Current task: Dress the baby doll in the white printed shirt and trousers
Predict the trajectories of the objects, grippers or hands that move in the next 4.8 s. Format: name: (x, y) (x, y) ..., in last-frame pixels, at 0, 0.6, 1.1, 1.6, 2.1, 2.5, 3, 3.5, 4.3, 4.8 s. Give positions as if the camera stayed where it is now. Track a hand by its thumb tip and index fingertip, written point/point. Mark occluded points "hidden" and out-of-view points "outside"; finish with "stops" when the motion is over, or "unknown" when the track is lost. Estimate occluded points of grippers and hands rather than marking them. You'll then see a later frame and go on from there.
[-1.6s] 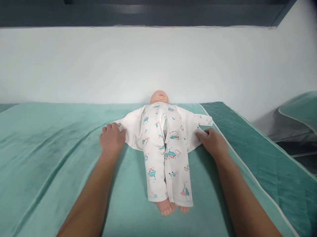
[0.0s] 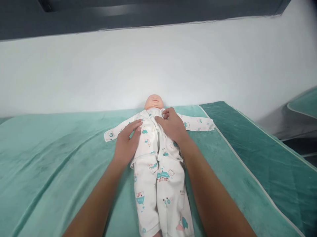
left hand: (141, 128)/(144, 124) (150, 108)/(154, 105) (151, 109)/(155, 110) (153, 109)/(155, 109) (152, 110)/(155, 109) stops
right hand: (158, 117)/(163, 116) (162, 116)/(158, 113) (163, 114)/(164, 117) (158, 108)/(157, 110) (159, 110)/(155, 108) (157, 111)/(158, 112) (157, 111)/(156, 111) (153, 112)/(154, 111) (152, 117)/(153, 114) (157, 110)/(156, 116)

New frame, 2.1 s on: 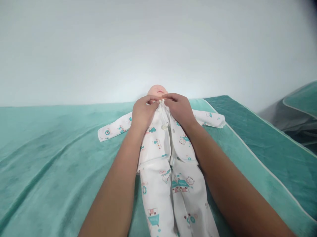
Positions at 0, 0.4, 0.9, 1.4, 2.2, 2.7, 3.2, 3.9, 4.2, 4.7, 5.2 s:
left hand: (158, 103)/(161, 101) (159, 102)/(161, 102) (158, 103)/(160, 102) (159, 104)/(160, 103) (159, 105)/(161, 102) (159, 104)/(162, 103) (153, 106)/(161, 102) (153, 104)/(158, 100) (155, 108)/(159, 106) (163, 115)/(161, 118) (169, 109)/(165, 113)
right hand: (168, 102)/(162, 100) (165, 103)/(166, 104) (165, 103)/(163, 104) (160, 104)/(161, 104) (160, 110)/(160, 107) (166, 101)/(163, 109) (169, 96)/(164, 107) (165, 106)/(162, 111) (160, 120)/(169, 117) (167, 117)/(181, 122) (169, 107)/(179, 118)

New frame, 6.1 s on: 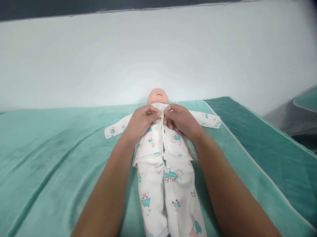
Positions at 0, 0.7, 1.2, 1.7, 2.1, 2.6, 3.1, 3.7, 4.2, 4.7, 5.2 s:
left hand: (162, 115)/(160, 116) (166, 114)/(161, 121) (163, 118)/(161, 119) (159, 119)/(162, 120) (158, 120)/(161, 116) (158, 121)/(160, 115) (159, 123)/(157, 127) (160, 129)/(156, 135) (161, 120)/(159, 122) (162, 122)/(158, 123) (163, 123)/(158, 122)
right hand: (163, 112)/(166, 116) (164, 114)/(167, 114) (162, 112)/(166, 115) (162, 111)/(166, 114) (162, 111)/(166, 114) (163, 111)/(166, 114) (156, 136)/(173, 135) (162, 132)/(175, 136) (156, 116)/(164, 124) (155, 115)/(165, 126) (157, 113)/(165, 124)

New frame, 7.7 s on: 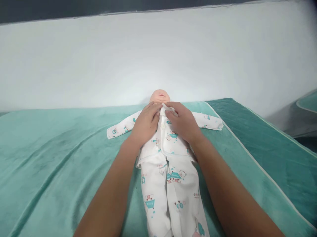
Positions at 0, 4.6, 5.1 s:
white printed baby shirt: (163, 131) (168, 125) (167, 125)
left hand: (158, 114)/(165, 105) (123, 133)/(122, 124) (124, 132)/(122, 124)

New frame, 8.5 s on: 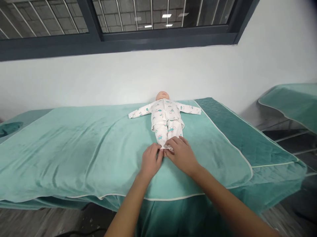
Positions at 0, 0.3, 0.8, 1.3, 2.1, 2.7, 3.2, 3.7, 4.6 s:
left hand: (161, 150)/(162, 152) (160, 152)/(161, 155) (172, 154)/(172, 146) (169, 151)/(168, 150) (170, 153)/(172, 142) (134, 121)/(130, 114) (129, 118)/(129, 113) (131, 117)/(130, 116) (132, 119)/(130, 114)
right hand: (167, 149)/(167, 148) (172, 148)/(170, 150) (179, 152)/(178, 148) (180, 152)/(182, 153) (186, 134)/(186, 125) (192, 118)/(196, 114) (197, 114)/(200, 109) (196, 114)/(197, 109) (193, 110)/(196, 104)

